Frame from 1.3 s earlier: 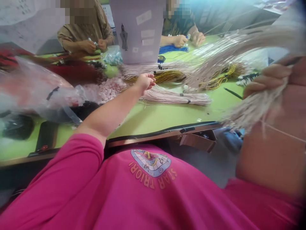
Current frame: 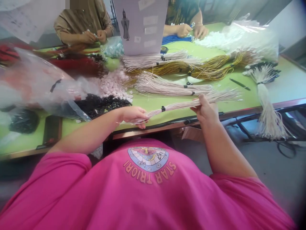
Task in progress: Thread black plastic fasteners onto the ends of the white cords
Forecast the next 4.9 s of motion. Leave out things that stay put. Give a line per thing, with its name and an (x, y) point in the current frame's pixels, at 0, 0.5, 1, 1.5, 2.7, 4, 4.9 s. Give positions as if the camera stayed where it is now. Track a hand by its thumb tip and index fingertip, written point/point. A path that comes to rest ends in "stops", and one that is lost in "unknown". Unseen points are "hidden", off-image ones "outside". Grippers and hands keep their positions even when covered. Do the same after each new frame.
bundle of white cords: (182, 105) (177, 108) (176, 108) (172, 107) (172, 108) (174, 110) (179, 109)
left hand: (149, 119)/(148, 121) (147, 118)/(146, 110) (154, 113)/(155, 110) (145, 98)/(148, 98) (139, 104)/(140, 101) (142, 126)/(145, 124) (142, 120)/(143, 118)
right hand: (201, 94)/(200, 97) (207, 109)/(207, 108) (201, 111)/(202, 113) (200, 112)/(202, 114) (185, 100)/(181, 99) (138, 116)/(141, 116) (143, 113)/(140, 111)

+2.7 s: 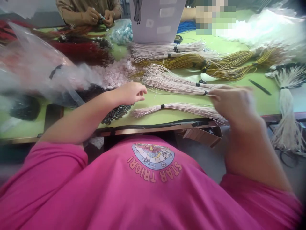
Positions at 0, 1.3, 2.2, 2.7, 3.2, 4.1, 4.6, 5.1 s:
bundle of white cords: (181, 107) (183, 110) (189, 110) (189, 110) (184, 110) stops
left hand: (145, 100)/(146, 96) (146, 124)/(149, 122) (147, 118)/(148, 115) (147, 122)/(148, 123) (133, 105)/(135, 106) (138, 106)/(139, 105) (138, 106)/(139, 105) (131, 101)/(133, 99)
right hand: (197, 100)/(193, 98) (143, 113)/(146, 113) (149, 111)/(146, 108) (150, 94)/(149, 94) (145, 105)/(146, 104) (145, 104)/(145, 105) (145, 104)/(146, 107) (144, 101)/(145, 102)

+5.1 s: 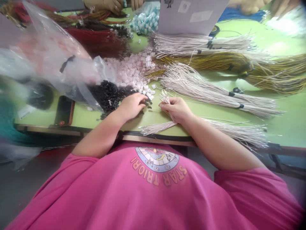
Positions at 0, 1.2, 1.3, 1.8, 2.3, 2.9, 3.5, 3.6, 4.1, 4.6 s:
bundle of white cords: (208, 125) (209, 125) (210, 125) (219, 127) (214, 125) (214, 125) (212, 124) stops
left hand: (144, 104)/(147, 101) (141, 105)/(144, 106) (143, 110)/(145, 111) (166, 115)/(164, 113) (159, 112)/(156, 113) (147, 113)/(150, 107) (154, 113)/(153, 109) (154, 113)/(153, 109) (154, 113)/(154, 110) (149, 111)/(151, 109)
right hand: (160, 107)/(160, 107) (160, 114)/(160, 115) (160, 113)/(161, 114) (165, 105)/(169, 103) (159, 113)/(158, 110) (161, 114)/(160, 115) (161, 110)/(160, 112) stops

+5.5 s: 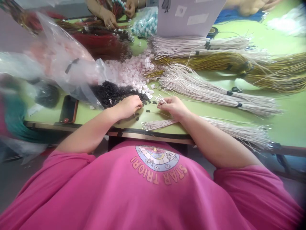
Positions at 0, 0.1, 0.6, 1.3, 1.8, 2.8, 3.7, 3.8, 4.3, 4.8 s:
small black plastic fastener: hidden (143, 104) (151, 105) (154, 106) (156, 107) (156, 107) (155, 103) hidden hidden hidden
left hand: (140, 107)/(141, 108) (142, 105)/(143, 106) (151, 106)/(153, 105) (154, 107)/(156, 108) (157, 107)/(157, 109) (156, 107)/(157, 107) (154, 107)/(156, 107) (152, 107)/(154, 105) (154, 104)/(152, 106) (145, 102)/(146, 100)

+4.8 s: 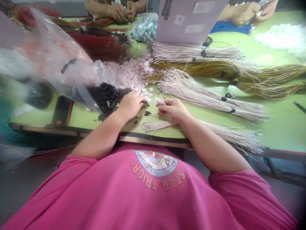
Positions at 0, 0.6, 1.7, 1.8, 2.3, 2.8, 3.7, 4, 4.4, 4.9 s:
small black plastic fastener: hidden hidden hidden hidden (144, 105) (150, 107) hidden hidden hidden hidden
left hand: (143, 105)/(145, 103) (147, 104)/(149, 103) (141, 106)/(144, 106) (138, 107)/(140, 107) (144, 108)/(145, 106) (151, 109)/(151, 107) (141, 101)/(142, 101) (145, 105)/(146, 101) (144, 104)/(146, 104) (153, 106)/(152, 106)

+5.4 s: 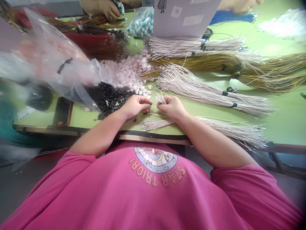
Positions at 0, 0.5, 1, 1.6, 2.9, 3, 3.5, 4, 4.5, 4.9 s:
small black plastic fastener: hidden hidden hidden hidden (151, 98) (150, 98) (151, 100) (153, 103) (155, 104) hidden
left hand: (152, 107)/(152, 104) (151, 107)/(152, 104) (153, 109)/(154, 106) (149, 110)/(150, 108) (154, 101)/(151, 102) (153, 100)/(151, 102) (154, 102)/(151, 103) (155, 103)/(153, 104) (155, 105)/(154, 108) (136, 98)/(135, 97)

